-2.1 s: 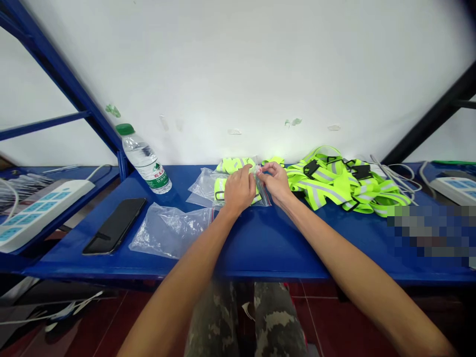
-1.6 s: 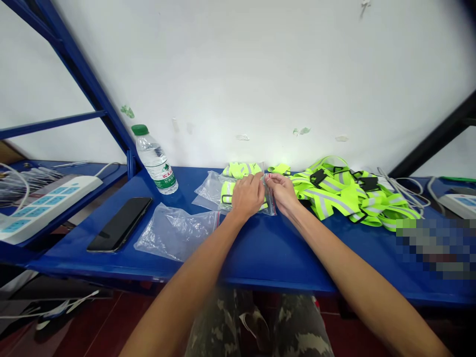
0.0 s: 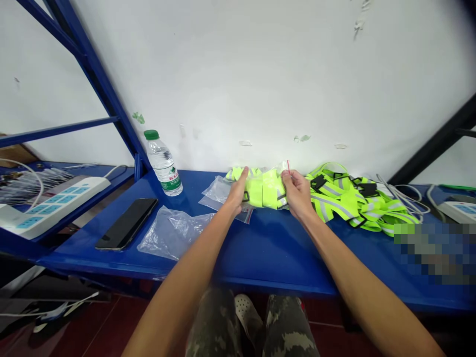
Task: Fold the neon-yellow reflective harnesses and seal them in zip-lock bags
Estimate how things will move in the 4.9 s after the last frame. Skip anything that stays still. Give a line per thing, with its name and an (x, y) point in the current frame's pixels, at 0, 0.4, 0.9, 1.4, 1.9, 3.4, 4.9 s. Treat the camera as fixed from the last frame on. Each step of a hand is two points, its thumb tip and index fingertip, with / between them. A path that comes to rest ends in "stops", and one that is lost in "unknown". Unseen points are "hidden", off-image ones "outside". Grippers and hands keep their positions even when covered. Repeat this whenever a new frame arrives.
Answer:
zip-lock bag with folded neon-yellow harness: (266, 189) (263, 197) (262, 197) (265, 198) (260, 196) (240, 170) (250, 166)
right hand: (284, 171)/(281, 180) (258, 185)/(268, 188) (263, 183)/(269, 191) (269, 180)/(271, 195) (258, 184)/(261, 184) (260, 184)/(257, 174) (275, 186)/(273, 180)

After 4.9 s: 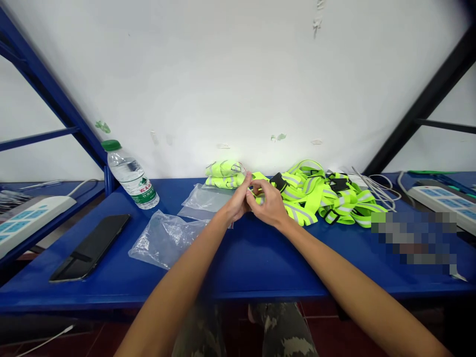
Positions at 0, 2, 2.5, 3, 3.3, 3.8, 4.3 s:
neon-yellow reflective harness with black buckle: (294, 196) (265, 197) (260, 199) (247, 195) (253, 166) (260, 180) (260, 195)
left hand: (246, 172)/(265, 188) (189, 174)/(196, 174) (213, 173)/(220, 181) (190, 167)/(204, 174) (179, 171)/(187, 167) (257, 178)/(241, 142) (250, 152)/(258, 149)
right hand: (251, 191)/(249, 185) (314, 139)/(316, 145) (291, 198)/(288, 179) (289, 218)/(279, 195) (309, 164)/(304, 148) (257, 161)/(257, 120) (281, 202)/(264, 182)

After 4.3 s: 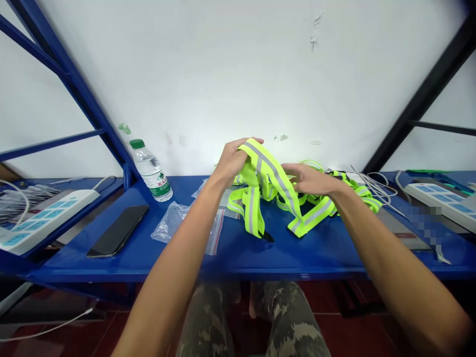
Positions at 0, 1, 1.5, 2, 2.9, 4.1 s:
neon-yellow reflective harness with black buckle: (264, 183) (265, 185) (271, 163) (278, 141) (265, 181) hidden
left hand: (256, 147)/(263, 145) (262, 168)/(262, 167) unknown
right hand: (283, 190)/(268, 174) (272, 140)/(267, 135) unknown

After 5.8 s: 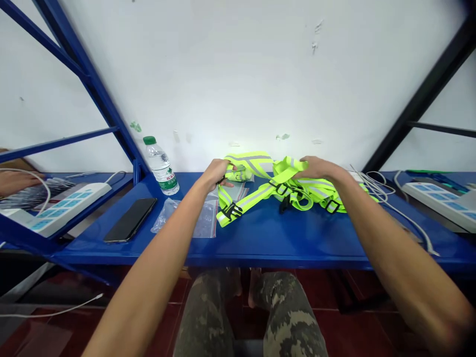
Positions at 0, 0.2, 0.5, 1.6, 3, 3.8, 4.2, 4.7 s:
neon-yellow reflective harness with black buckle: (264, 178) (264, 180) (258, 176) (286, 175) (262, 177) (266, 180) (284, 175) (292, 178)
left hand: (234, 164)/(239, 165) (236, 165)/(240, 162) (223, 147)/(221, 143) (272, 196)/(260, 189) (246, 103)/(243, 110) (286, 142)/(283, 144) (246, 159)/(242, 151) (230, 142)/(225, 158)

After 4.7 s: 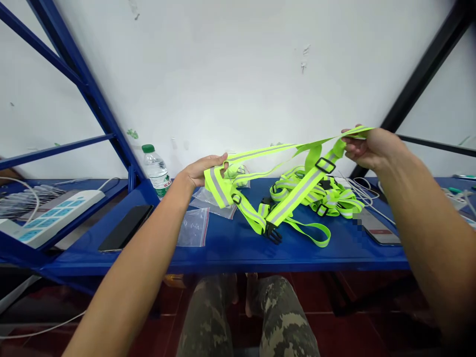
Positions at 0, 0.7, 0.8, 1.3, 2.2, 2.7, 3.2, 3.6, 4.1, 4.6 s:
neon-yellow reflective harness with black buckle: (286, 185) (259, 189) (257, 188) (260, 195) (283, 200) (269, 184) (263, 189) (268, 190) (272, 196) (280, 194)
left hand: (229, 152)/(224, 167) (249, 106)/(257, 117) (257, 110)/(266, 119) (254, 168)/(236, 171) (271, 212)/(267, 209) (266, 163)/(267, 159) unknown
right hand: (344, 134)/(344, 135) (282, 170)/(279, 164) (269, 200)/(262, 191) (271, 179)/(277, 182) (293, 168)/(290, 165) (276, 174)/(273, 165) (276, 184)/(271, 173) (280, 177)/(283, 177) (286, 183)/(287, 182) (285, 182)/(290, 181)

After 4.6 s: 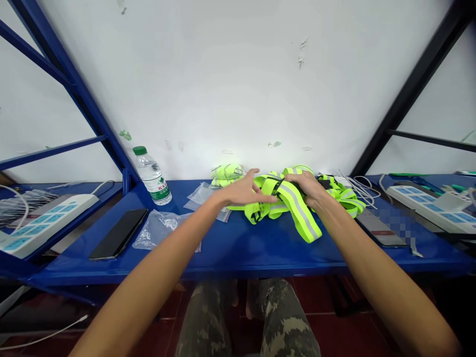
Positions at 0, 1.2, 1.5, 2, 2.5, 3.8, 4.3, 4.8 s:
neon-yellow reflective harness with black buckle: (279, 196) (299, 144) (272, 175) (259, 195) (265, 202) (260, 204) (264, 203) (267, 204)
left hand: (269, 203)/(268, 175) (200, 151)/(190, 143) (193, 147)/(190, 140) (247, 167)/(253, 176) (254, 198)/(259, 187) (255, 199)/(245, 177) (258, 198)/(254, 193) (272, 183)/(253, 181)
right hand: (283, 184)/(289, 182) (431, 77)/(392, 114) (337, 137)/(342, 126) (271, 171)/(272, 168) (281, 176)/(274, 178) (264, 185)/(271, 198) (283, 176)/(280, 178) (277, 194)/(276, 185)

